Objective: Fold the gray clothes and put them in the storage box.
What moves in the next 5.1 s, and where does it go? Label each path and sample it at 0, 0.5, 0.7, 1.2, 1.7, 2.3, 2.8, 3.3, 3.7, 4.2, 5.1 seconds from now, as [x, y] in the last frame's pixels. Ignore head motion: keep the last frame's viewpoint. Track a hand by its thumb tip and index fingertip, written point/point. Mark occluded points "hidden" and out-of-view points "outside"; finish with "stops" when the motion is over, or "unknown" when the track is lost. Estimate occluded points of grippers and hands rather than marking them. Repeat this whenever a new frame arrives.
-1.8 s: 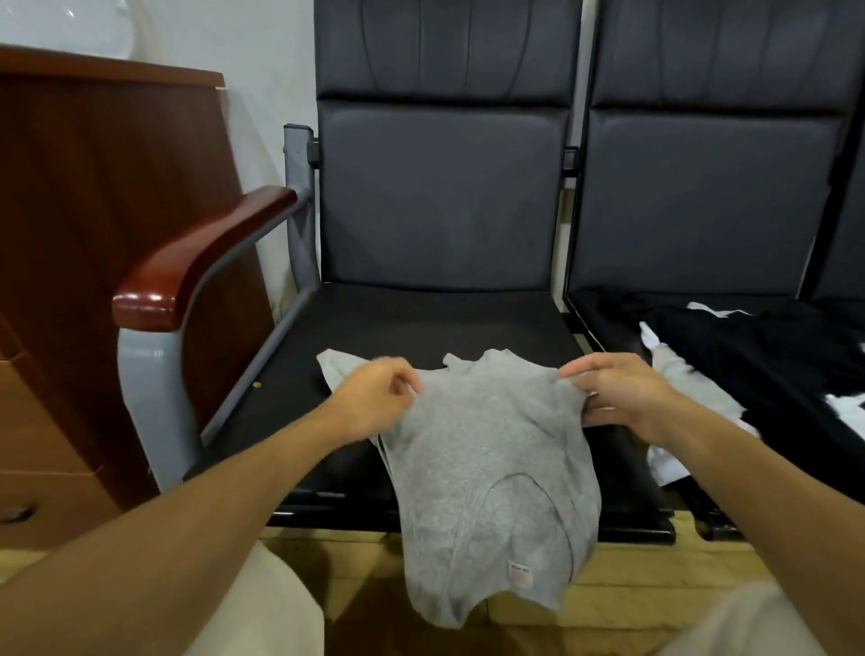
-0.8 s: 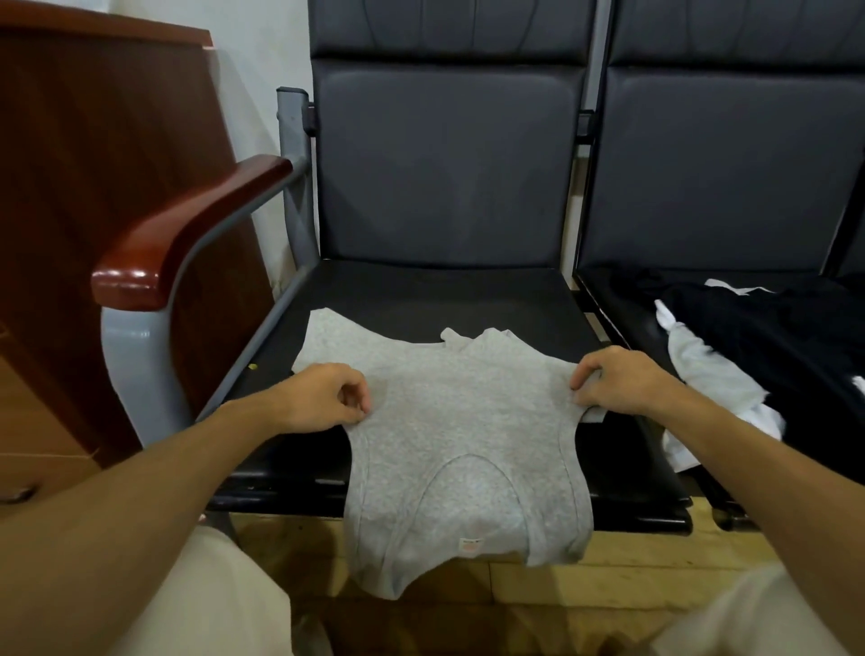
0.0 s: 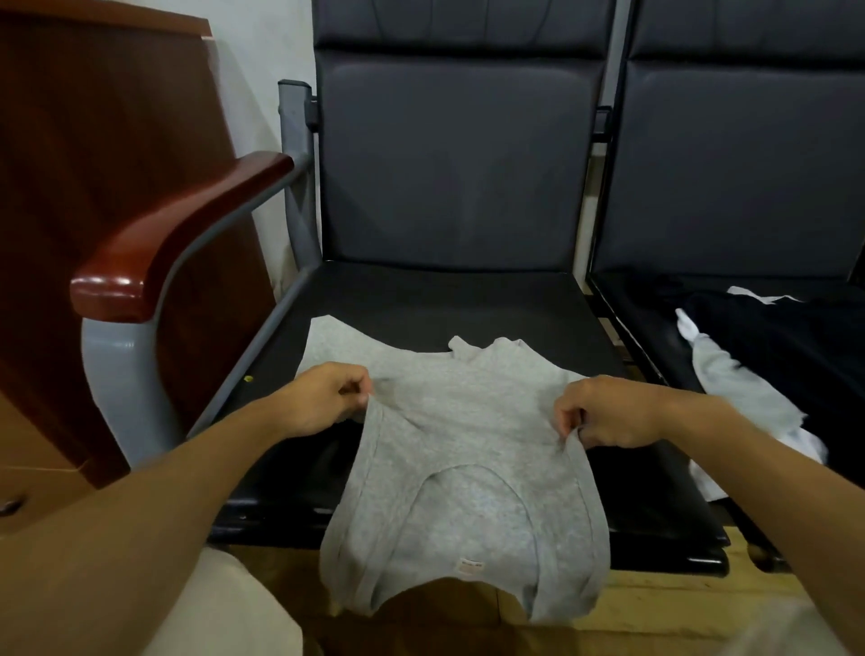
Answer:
gray tank top: [465, 444] [462, 415] [462, 420] [470, 407] [487, 273] [463, 476] [459, 513] [457, 432] [446, 419] [448, 447] [462, 460]
left hand: [362, 397]/[369, 409] [350, 361]/[331, 384] [343, 360]/[305, 400] [338, 301]/[358, 311] outside [237, 186]/[240, 227] [301, 294]/[301, 312] [345, 259]/[334, 273] [364, 269]/[355, 273] [403, 367]/[414, 347] [445, 464]/[446, 422]
right hand: [572, 442]/[564, 440] [577, 343]/[593, 370] [576, 353]/[614, 390] [609, 288]/[622, 333] outside [745, 152]/[708, 180] [616, 318]/[681, 352] [564, 274]/[581, 282] [533, 283]/[544, 286] [541, 353]/[528, 338] [606, 454]/[642, 477]

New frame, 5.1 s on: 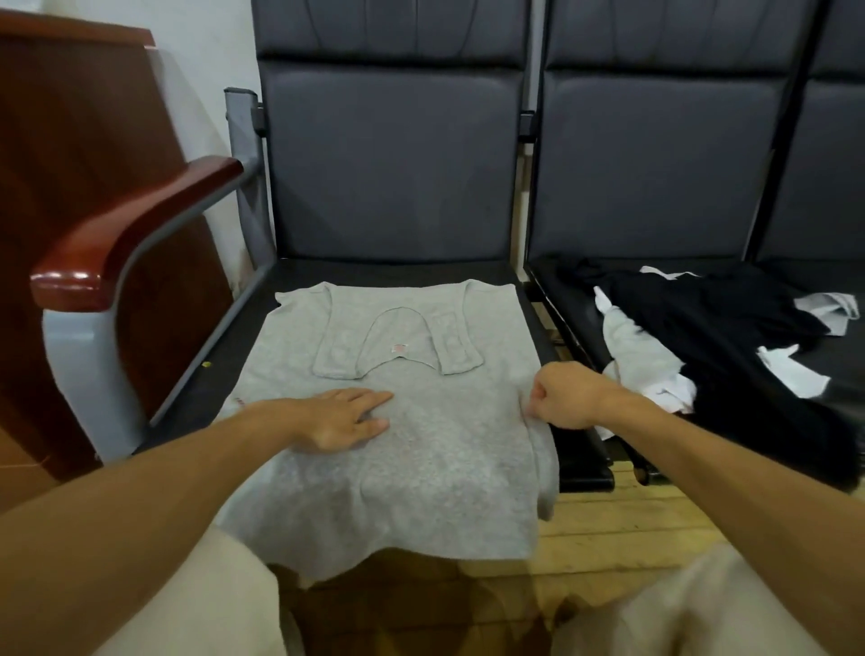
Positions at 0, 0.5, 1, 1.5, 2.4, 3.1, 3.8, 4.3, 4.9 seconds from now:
gray tank top: [403, 419] [410, 414] [389, 401] [389, 377] [394, 374] [389, 374] [402, 381] [401, 362] [395, 360]
left hand: [388, 423]/[391, 391] [394, 400]/[397, 378] [369, 471]/[391, 416] [402, 451]/[383, 422] [323, 425]/[313, 409] [264, 344]/[267, 360] [259, 300]/[266, 307] [279, 293]/[277, 294] [296, 356]/[302, 323]
right hand: [522, 404]/[547, 418] [546, 373]/[541, 363] [455, 490]/[442, 417] [470, 424]/[475, 413] [504, 376]/[546, 382] [484, 376]/[487, 386] [475, 310]/[485, 323] [459, 287]/[472, 298] [451, 352]/[450, 339]

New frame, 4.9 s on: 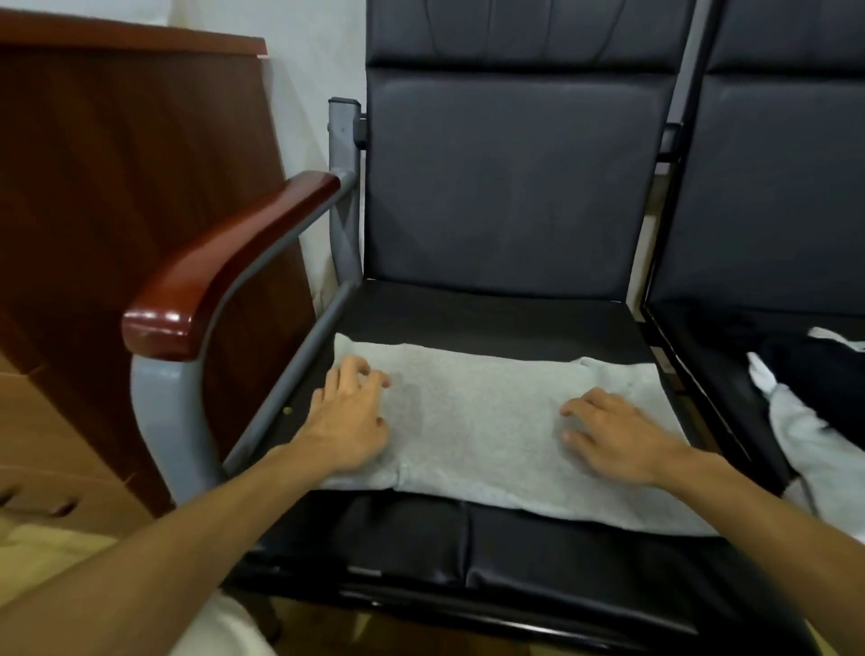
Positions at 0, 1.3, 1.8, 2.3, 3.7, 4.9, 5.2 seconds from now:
gray tank top: [493, 430] [483, 437] [554, 447] [602, 447] [496, 466] stops
left hand: [381, 413]/[390, 372] [353, 398]/[333, 386] [462, 364]/[459, 360] [664, 421]/[663, 417] [582, 523]/[578, 524] [606, 554]/[629, 556] [418, 403]/[431, 390]
right hand: [563, 429]/[558, 407] [518, 412]/[503, 393] [617, 396]/[604, 373] [769, 411]/[753, 385] [619, 474]/[609, 487] [599, 443]/[592, 445] [592, 448]/[591, 471]

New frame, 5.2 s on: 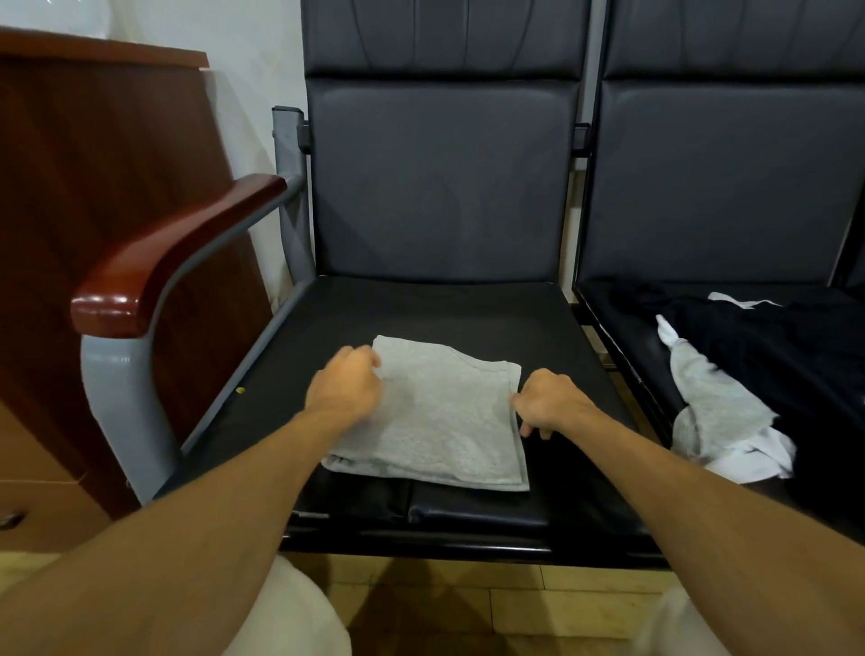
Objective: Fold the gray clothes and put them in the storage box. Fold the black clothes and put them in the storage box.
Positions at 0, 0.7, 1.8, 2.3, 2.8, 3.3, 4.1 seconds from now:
gray tank top: [435, 414] [430, 425] outside outside outside hidden hidden
black tank top: [797, 385] [797, 385] [797, 385] [797, 385] [797, 385] [797, 385] [836, 362]
left hand: [365, 373]/[378, 362] [389, 402]/[375, 404] outside outside outside [267, 374]/[289, 383] [695, 387]/[719, 397]
right hand: [521, 400]/[521, 420] [468, 393]/[482, 387] outside outside [19, 593]/[18, 603] [413, 381]/[411, 392] [785, 405]/[808, 378]

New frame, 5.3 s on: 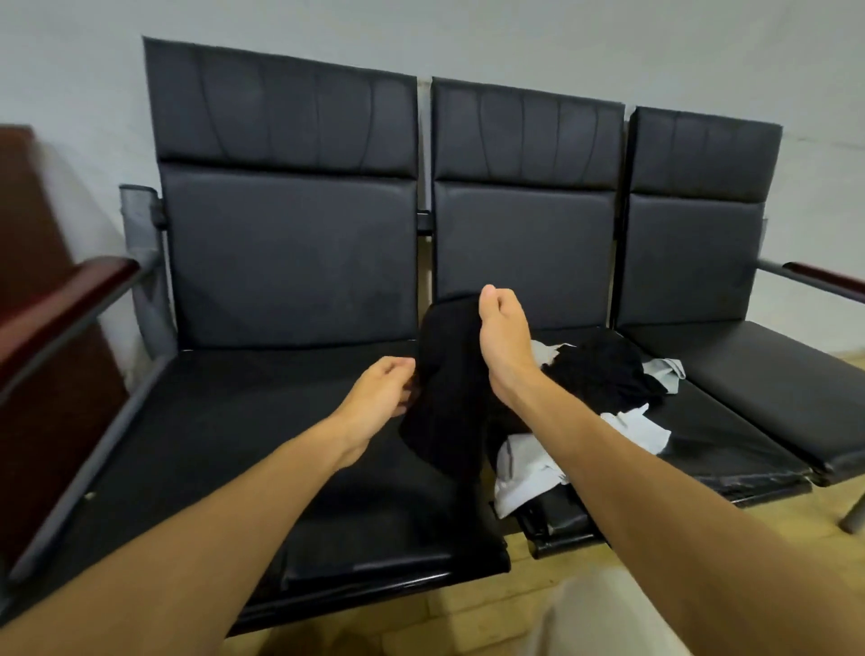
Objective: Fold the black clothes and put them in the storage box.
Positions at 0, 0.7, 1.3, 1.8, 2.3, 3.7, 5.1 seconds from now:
black tank top: [453, 399] [280, 490] [297, 502] [330, 487] [322, 495] [284, 489] [334, 488]
left hand: [411, 359]/[424, 363] [248, 430]/[248, 433] [323, 469]/[325, 455] [315, 511]/[312, 481] [279, 514]/[300, 489] [175, 440]/[188, 424] [322, 474]/[324, 480]
right hand: [489, 285]/[479, 308] [363, 413]/[355, 412] [353, 465]/[354, 462] [405, 383]/[405, 394] [389, 433]/[387, 418] [313, 483]/[317, 455] [399, 402]/[400, 403]

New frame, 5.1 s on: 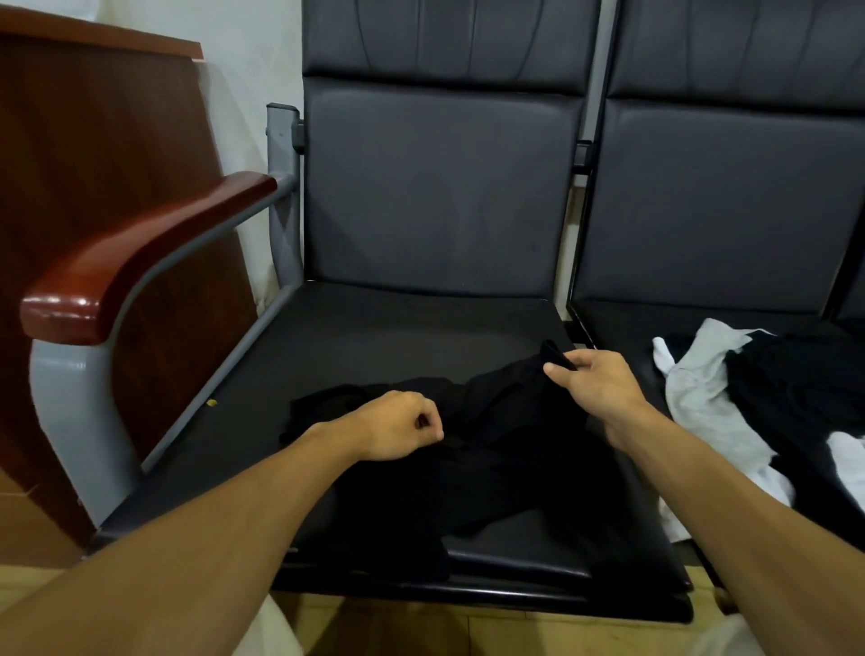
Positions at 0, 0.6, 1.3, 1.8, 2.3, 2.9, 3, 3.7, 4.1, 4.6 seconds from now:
black tank top: [466, 453] [461, 427] [455, 517] [444, 500] [439, 483] [430, 479] [432, 481] [445, 505] [444, 502] [442, 514]
left hand: [440, 432]/[442, 439] [393, 289]/[418, 294] [367, 453]/[375, 439] [380, 434]/[377, 410] [350, 416]/[355, 393] [354, 417]/[339, 428] [344, 399]/[339, 403] [308, 417]/[346, 427] [338, 452]/[358, 436] [329, 390]/[325, 409]
right hand: [542, 364]/[543, 366] [569, 351]/[571, 349] [532, 441]/[551, 447] [507, 421]/[516, 399] [550, 410]/[531, 399] [525, 406]/[534, 387] [538, 394]/[540, 367] [566, 469]/[535, 469] [529, 437]/[507, 439] [529, 398]/[516, 405]

